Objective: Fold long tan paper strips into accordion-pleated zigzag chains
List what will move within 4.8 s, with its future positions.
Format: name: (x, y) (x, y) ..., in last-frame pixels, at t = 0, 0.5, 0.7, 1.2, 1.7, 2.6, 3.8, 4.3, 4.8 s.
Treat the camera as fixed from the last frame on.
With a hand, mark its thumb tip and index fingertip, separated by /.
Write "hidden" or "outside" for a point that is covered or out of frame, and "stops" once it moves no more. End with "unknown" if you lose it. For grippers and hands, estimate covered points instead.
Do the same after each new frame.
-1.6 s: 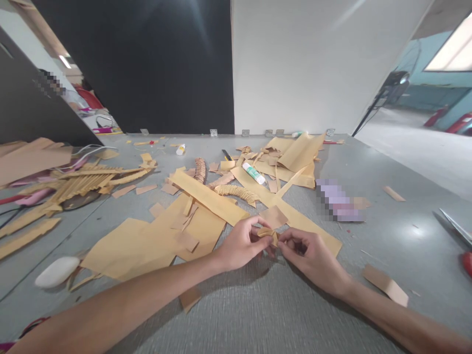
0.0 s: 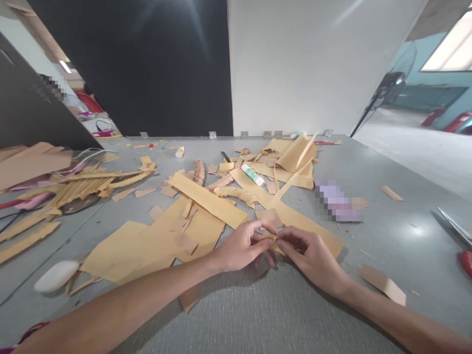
left hand: (279, 239)/(278, 237) (277, 236)/(277, 233) (266, 229)/(269, 226) (267, 246)/(280, 246) (271, 250)/(278, 249) (271, 249)/(278, 249) (272, 246)/(278, 248) (274, 241)/(277, 236) (276, 245)/(276, 248)
right hand: (277, 241)/(273, 244) (281, 234)/(281, 236) (281, 234)/(283, 239) (283, 240)/(276, 243) (283, 245)/(275, 244) (282, 245)/(273, 250) (293, 249)/(278, 239) (285, 240)/(278, 241) (282, 245)/(273, 245)

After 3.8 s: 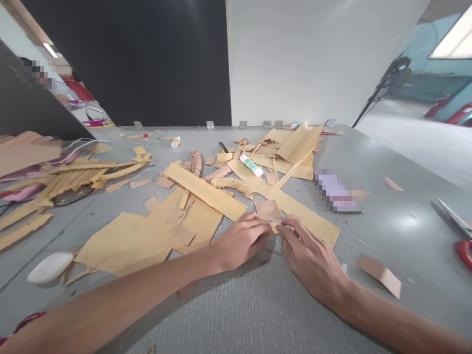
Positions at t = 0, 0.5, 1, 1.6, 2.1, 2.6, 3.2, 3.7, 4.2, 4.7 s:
small folded tan paper piece: (274, 228) (270, 228) (273, 239) (274, 239) (273, 235) (273, 228) (271, 230) (266, 227) (276, 234) (269, 235)
left hand: (270, 236)/(276, 238) (272, 231)/(275, 227) (274, 235)/(274, 239) (274, 236)/(271, 240) (272, 229)/(270, 237) (277, 229)/(274, 228) (279, 237)/(275, 225) (278, 234)/(272, 224) (277, 233)/(282, 242) (277, 226)/(279, 246)
right hand: (291, 240)/(276, 230) (284, 231)/(277, 232) (280, 235)/(271, 236) (280, 234)/(274, 241) (279, 234)/(273, 237) (286, 235)/(275, 231) (279, 234)/(278, 223) (283, 236)/(275, 234) (284, 233)/(280, 233) (288, 246)/(273, 234)

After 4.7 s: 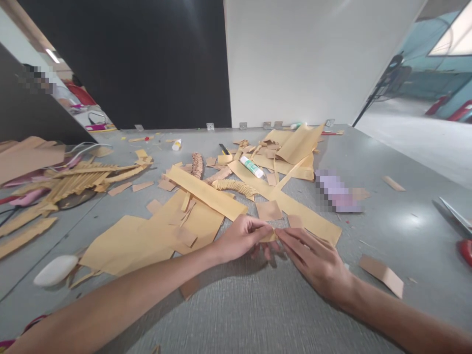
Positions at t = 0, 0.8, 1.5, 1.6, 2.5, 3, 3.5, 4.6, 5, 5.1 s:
right hand: (289, 247)/(274, 235) (283, 245)/(274, 237) (279, 236)/(278, 247) (279, 235)/(279, 246) (279, 233)/(285, 247) (278, 237)/(277, 236) (285, 243)/(273, 235) (287, 248)/(274, 233) (284, 242)/(273, 235) (280, 240)/(275, 241)

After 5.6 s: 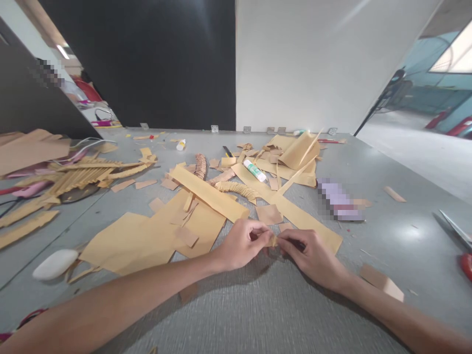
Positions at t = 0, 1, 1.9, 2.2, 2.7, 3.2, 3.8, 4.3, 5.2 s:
left hand: (276, 233)/(275, 247) (277, 238)/(275, 253) (278, 229)/(277, 239) (276, 230)/(278, 240) (281, 243)/(286, 239) (280, 236)/(280, 244) (280, 234)/(279, 238) (282, 242)/(276, 240) (283, 234)/(277, 245)
right hand: (278, 240)/(282, 255) (276, 244)/(279, 259) (281, 238)/(284, 254) (278, 235)/(278, 246) (279, 232)/(280, 245) (278, 233)/(277, 247) (279, 233)/(278, 248) (278, 236)/(275, 249) (281, 236)/(281, 240)

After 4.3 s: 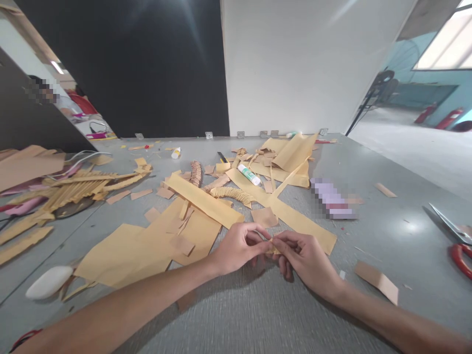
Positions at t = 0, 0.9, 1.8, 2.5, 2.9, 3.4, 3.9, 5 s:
small folded tan paper piece: (274, 247) (271, 247) (271, 233) (273, 232) (272, 241) (277, 241) (270, 235) (271, 234)
left hand: (277, 245)/(272, 244) (277, 237)/(272, 249) (274, 236)/(272, 249) (273, 235)/(274, 248) (272, 240)/(268, 255) (276, 242)/(271, 237) (274, 237)/(272, 233) (272, 232)/(275, 236)
right hand: (273, 239)/(271, 252) (275, 239)/(276, 243) (272, 241)/(272, 249) (274, 237)/(274, 246) (272, 239)/(272, 245) (278, 238)/(277, 243) (277, 239)/(272, 236) (277, 237)/(273, 237)

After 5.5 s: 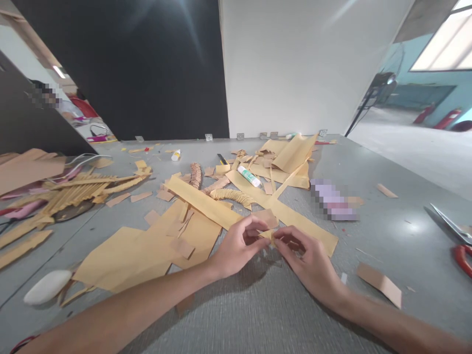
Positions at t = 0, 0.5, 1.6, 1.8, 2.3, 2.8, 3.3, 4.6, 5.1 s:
small folded tan paper piece: (268, 235) (273, 241) (273, 252) (271, 247) (268, 244) (269, 246) (273, 252) (277, 243) (273, 243)
left hand: (274, 239)/(269, 231) (273, 236)/(274, 240) (273, 252)/(280, 246) (271, 250)/(276, 244) (273, 248)/(271, 241) (273, 253)/(274, 242) (274, 256)/(277, 254) (271, 238)/(274, 232) (275, 240)/(275, 240)
right hand: (278, 240)/(274, 241) (278, 242)/(273, 242) (275, 247)/(272, 248) (276, 243)/(277, 247) (274, 260)/(267, 252) (280, 263)/(267, 259) (280, 260)/(274, 259) (286, 264)/(274, 263) (280, 245)/(279, 235)

